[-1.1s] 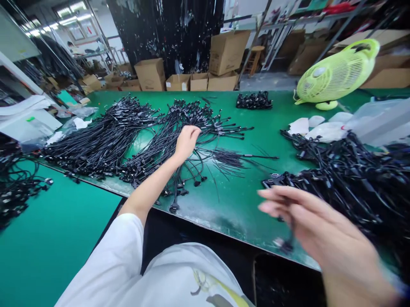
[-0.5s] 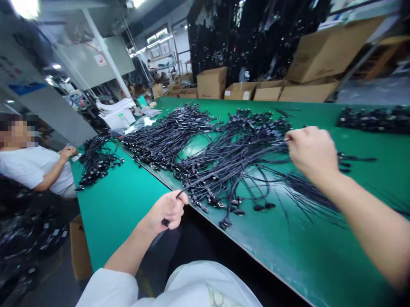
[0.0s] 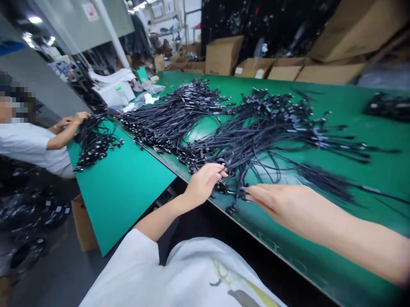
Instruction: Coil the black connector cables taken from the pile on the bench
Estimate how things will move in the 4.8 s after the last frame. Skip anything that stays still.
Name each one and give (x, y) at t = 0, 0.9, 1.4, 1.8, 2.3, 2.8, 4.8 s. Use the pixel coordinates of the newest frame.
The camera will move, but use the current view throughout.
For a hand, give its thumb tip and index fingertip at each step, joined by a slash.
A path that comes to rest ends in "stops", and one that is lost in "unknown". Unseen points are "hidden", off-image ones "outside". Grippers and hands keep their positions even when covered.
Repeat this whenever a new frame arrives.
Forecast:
black connector cable: (236, 181) (279, 170) (284, 196) (289, 198) (299, 207) (327, 237) (301, 222)
left hand: (221, 174)/(224, 176) (228, 154)/(239, 153) (275, 181)/(268, 197) (270, 186)/(269, 202) (287, 205)/(266, 219) (328, 222)/(328, 248) (301, 229)/(289, 230)
right hand: (255, 190)/(261, 197) (331, 215)/(322, 209) (303, 188)/(287, 190) (322, 188)/(295, 187) (334, 195)/(301, 193) outside/(343, 181) unknown

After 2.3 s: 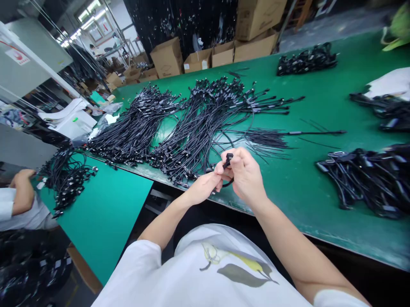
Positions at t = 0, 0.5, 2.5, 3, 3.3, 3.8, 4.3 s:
black connector cable: (227, 171) (241, 186) (244, 180) (240, 178) (234, 183) (222, 171) (226, 180)
left hand: (221, 172)/(219, 190) (242, 174)/(252, 193) (242, 186)/(241, 190) (234, 182)/(238, 175) (236, 187)/(241, 182) (224, 164)/(233, 164) (216, 158)/(235, 177)
right hand: (232, 155)/(225, 160) (257, 140)/(238, 142) unknown

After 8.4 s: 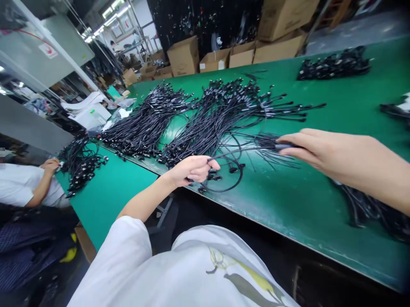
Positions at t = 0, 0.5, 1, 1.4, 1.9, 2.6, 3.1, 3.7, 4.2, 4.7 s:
black connector cable: (231, 164) (236, 166) (237, 173) (244, 182) (249, 190) (245, 206) (239, 182) (255, 173) (239, 187) (247, 169)
thin black twist tie: hidden hidden hidden hidden hidden hidden (286, 163) (247, 181) hidden hidden
left hand: (209, 156)/(217, 168) (235, 177)/(236, 179) (220, 163)/(227, 182) (241, 195)/(235, 210) (250, 183)/(254, 201) (247, 206)/(241, 213) (237, 181)/(234, 191) (246, 177)/(253, 172) (251, 185)/(241, 193) (249, 172)/(250, 172)
right hand: (288, 152)/(282, 141) (242, 192)/(249, 196) (243, 155)/(245, 168) (244, 162)/(248, 170) (268, 151)/(257, 168) (244, 210)/(252, 216) (293, 166)/(298, 169) (251, 186)/(248, 187) (242, 191)/(249, 193) (241, 179)/(245, 176)

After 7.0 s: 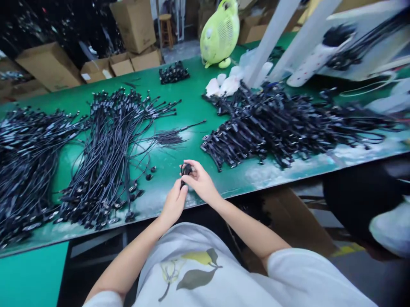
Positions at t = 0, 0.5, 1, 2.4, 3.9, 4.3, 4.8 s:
black connector cable: hidden hidden hidden hidden (95, 201) (111, 190) (119, 197)
left hand: (185, 186)/(185, 184) (185, 185)/(183, 185) (183, 183)/(184, 194) (130, 183)/(126, 179) (69, 221)/(91, 209) (66, 207)/(79, 203) (118, 208)/(133, 205)
right hand: (179, 178)/(179, 163) (172, 178)/(183, 172) (179, 174)/(179, 162) (167, 158)/(164, 156) unknown

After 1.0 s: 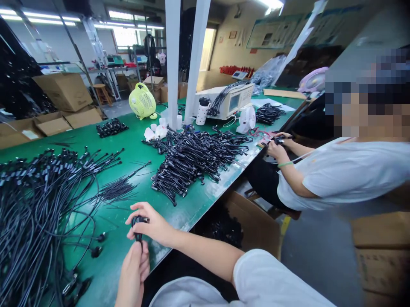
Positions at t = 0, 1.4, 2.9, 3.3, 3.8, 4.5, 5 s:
black connector cable: hidden hidden outside outside outside outside (71, 306)
left hand: (141, 236)/(147, 248) (70, 272)/(62, 268) outside outside outside outside outside
right hand: (131, 229)/(132, 212) (119, 212)/(116, 210) unknown

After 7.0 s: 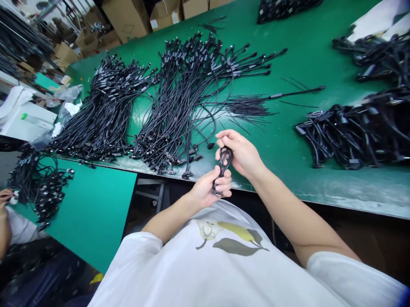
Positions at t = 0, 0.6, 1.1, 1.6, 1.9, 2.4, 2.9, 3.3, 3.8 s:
black connector cable: (222, 168) (219, 198) (219, 172) (206, 156) (202, 150) (210, 163) (218, 176) (224, 186) (209, 165)
left hand: (221, 163)/(225, 176) (224, 188)/(227, 202) (221, 160)/(223, 176) (201, 143)/(210, 156) (202, 145)/(208, 156) (226, 185)/(220, 194) (224, 193)/(219, 197) (223, 183)/(220, 192) (211, 168)/(209, 176)
right hand: (222, 136)/(218, 136) (229, 199)/(231, 190) (229, 166)/(218, 159) (206, 172)/(207, 164) (221, 165)/(221, 165) unknown

